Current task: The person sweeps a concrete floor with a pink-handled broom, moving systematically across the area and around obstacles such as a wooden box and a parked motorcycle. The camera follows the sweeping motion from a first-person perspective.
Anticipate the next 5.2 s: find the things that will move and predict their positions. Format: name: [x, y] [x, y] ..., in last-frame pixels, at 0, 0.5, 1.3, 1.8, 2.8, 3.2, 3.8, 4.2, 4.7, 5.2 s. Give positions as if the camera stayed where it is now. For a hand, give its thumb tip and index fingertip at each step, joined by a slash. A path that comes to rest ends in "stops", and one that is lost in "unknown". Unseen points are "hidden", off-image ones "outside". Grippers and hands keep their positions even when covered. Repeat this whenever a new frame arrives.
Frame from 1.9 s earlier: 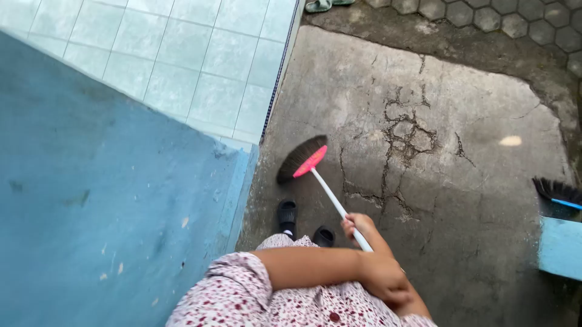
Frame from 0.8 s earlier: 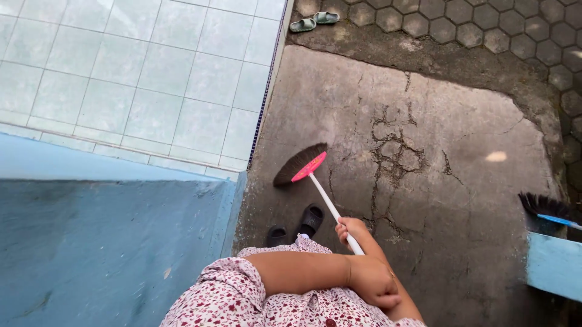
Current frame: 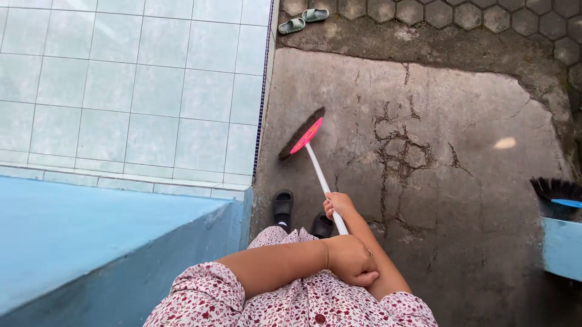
pink broom with white handle and black bristles: [313, 158] [335, 172] [326, 131] [364, 111] [356, 95] [343, 52] [375, 94] [376, 37] [373, 65] [414, 34]
left hand: [374, 276]/[361, 273] [369, 276]/[357, 273] [382, 223]/[370, 225] [380, 204]/[363, 206] [324, 158]/[315, 162] [341, 129]/[331, 132] [364, 144]/[355, 152] [347, 86]/[339, 92] [336, 87]/[327, 96] [374, 58]/[364, 66]
right hand: [325, 195]/[327, 196] [344, 210]/[345, 212] [337, 175]/[337, 179] [353, 161]/[355, 163] [336, 144]/[337, 145] [328, 105]/[329, 108] [353, 140]/[353, 142] [350, 87]/[348, 91] [342, 112]/[342, 113] [373, 83]/[372, 83]

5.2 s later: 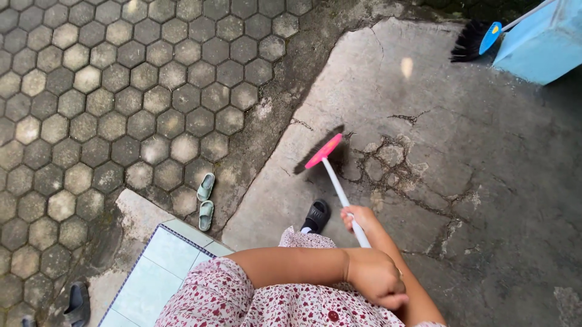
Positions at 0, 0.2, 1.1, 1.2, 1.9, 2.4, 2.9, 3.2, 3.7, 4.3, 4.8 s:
pink broom with white handle and black bristles: [330, 170] [313, 162] [358, 126] [336, 117] [367, 117] [336, 74] [391, 89] [407, 60] [353, 35] [428, 32] outside
left hand: [404, 302]/[389, 295] [397, 257]/[381, 254] [413, 244]/[399, 243] [397, 220]/[384, 221] [381, 183]/[370, 185] [396, 138]/[383, 145] [431, 146]/[417, 153] [422, 112]/[407, 122] [394, 75]/[382, 86] [411, 48]/[397, 61] [441, 29]/[424, 38]
right hand: [344, 210]/[343, 211] [331, 191]/[330, 193] [364, 177]/[361, 178] [346, 164]/[344, 164] [367, 162]/[366, 162] [345, 122]/[344, 124] [391, 142]/[388, 143] [397, 118]/[395, 119] [356, 83]/[354, 84] [408, 91]/[405, 91] [390, 49]/[388, 52]

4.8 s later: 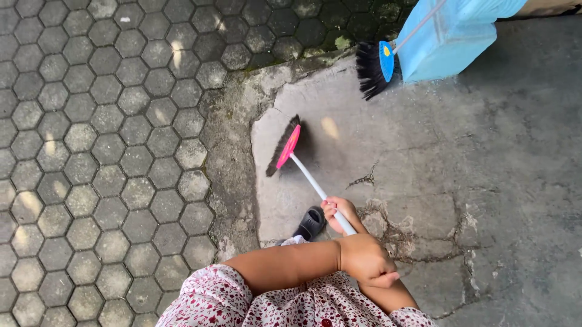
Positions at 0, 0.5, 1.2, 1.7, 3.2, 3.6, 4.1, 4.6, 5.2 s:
pink broom with white handle and black bristles: [300, 165] [396, 169] [352, 109] [427, 110] [466, 53] [482, 82] [538, 125] [495, 116] [411, 118]
left hand: [396, 278]/[378, 270] [458, 317]/[443, 310] [404, 219]/[388, 213] [415, 217]/[403, 215] [440, 125]/[422, 131] [447, 125]/[428, 125] [490, 105]/[463, 110] outside [438, 33]/[440, 27]
right hand: [327, 198]/[325, 200] [399, 215]/[396, 215] [357, 158]/[355, 159] [404, 167]/[399, 166] [422, 113]/[421, 112] [427, 138]/[424, 137] [458, 162]/[457, 161] [419, 141]/[416, 141] [376, 131]/[372, 132]

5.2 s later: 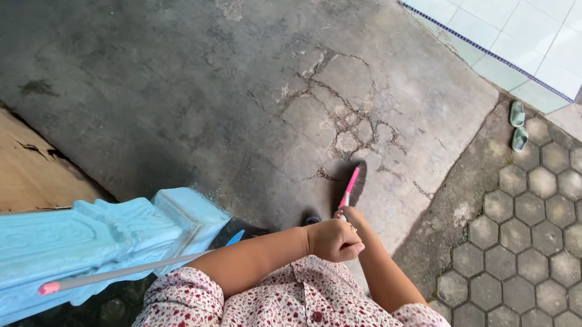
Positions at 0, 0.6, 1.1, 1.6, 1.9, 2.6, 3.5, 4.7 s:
pink broom with white handle and black bristles: [346, 198] [352, 191] [345, 184] [304, 157] [308, 152] [263, 157] [342, 157] [345, 120]
left hand: [360, 248]/[343, 250] [376, 232]/[357, 237] [346, 216]/[328, 222] [303, 196]/[285, 202] [314, 225]/[295, 225] [273, 204]/[258, 213] [331, 203]/[313, 205] [348, 149]/[331, 156]
right hand: [337, 207]/[338, 209] [341, 204]/[348, 204] [329, 199]/[334, 199] [296, 176]/[294, 178] [310, 177]/[312, 181] [268, 177]/[275, 178] [327, 182]/[329, 184] [326, 152]/[328, 153]

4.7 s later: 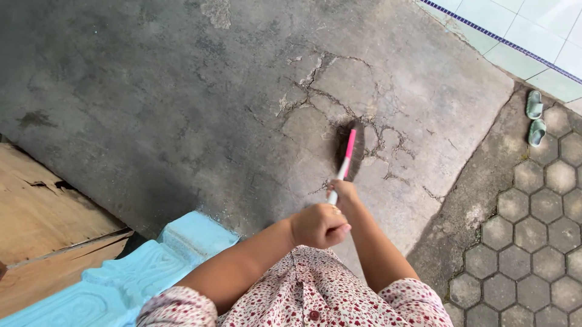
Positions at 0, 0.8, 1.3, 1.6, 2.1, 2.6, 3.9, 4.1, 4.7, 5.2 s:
pink broom with white handle and black bristles: [346, 163] [330, 165] [244, 140] [248, 146] [201, 159] [254, 111] [269, 78] [237, 87] [179, 49] [182, 95]
left hand: [349, 228]/[331, 233] [303, 237]/[288, 241] [228, 213]/[216, 219] [212, 254]/[196, 253] [195, 229]/[177, 231] [236, 208]/[219, 208] [222, 113]/[206, 120] [192, 109]/[178, 118] [121, 110]/[105, 114] [113, 116]/[100, 121]
right hand: [329, 183]/[331, 184] [321, 190]/[323, 190] [258, 163]/[260, 162] [267, 173]/[268, 175] [224, 175]/[227, 175] [273, 144]/[276, 147] [274, 121]/[280, 121] [249, 128]/[255, 130] [212, 99]/[213, 100] [206, 130]/[210, 130]

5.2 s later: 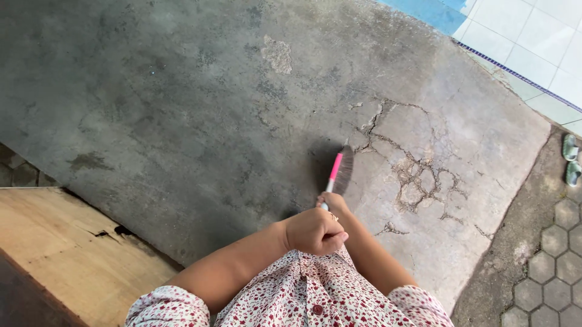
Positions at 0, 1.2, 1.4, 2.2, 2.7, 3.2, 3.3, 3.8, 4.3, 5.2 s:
pink broom with white handle and black bristles: [331, 182] [300, 178] [289, 164] [311, 121] [326, 65] [292, 86] [279, 84] [283, 76] [244, 108] [275, 154]
left hand: [342, 240]/[323, 243] [323, 234]/[303, 240] [335, 243]/[315, 246] [328, 155]/[310, 164] [355, 130]/[333, 137] [305, 126]/[291, 136] [299, 122]/[284, 132] [282, 140]/[267, 150] [234, 153]/[219, 164] [253, 212]/[233, 214]
right hand: [319, 197]/[322, 197] [295, 188]/[295, 191] [294, 182]/[298, 182] [294, 153]/[293, 160] [322, 113]/[323, 114] [289, 128]/[292, 130] [279, 126]/[281, 128] [285, 124]/[289, 123] [249, 142]/[249, 142] [272, 179]/[275, 181]

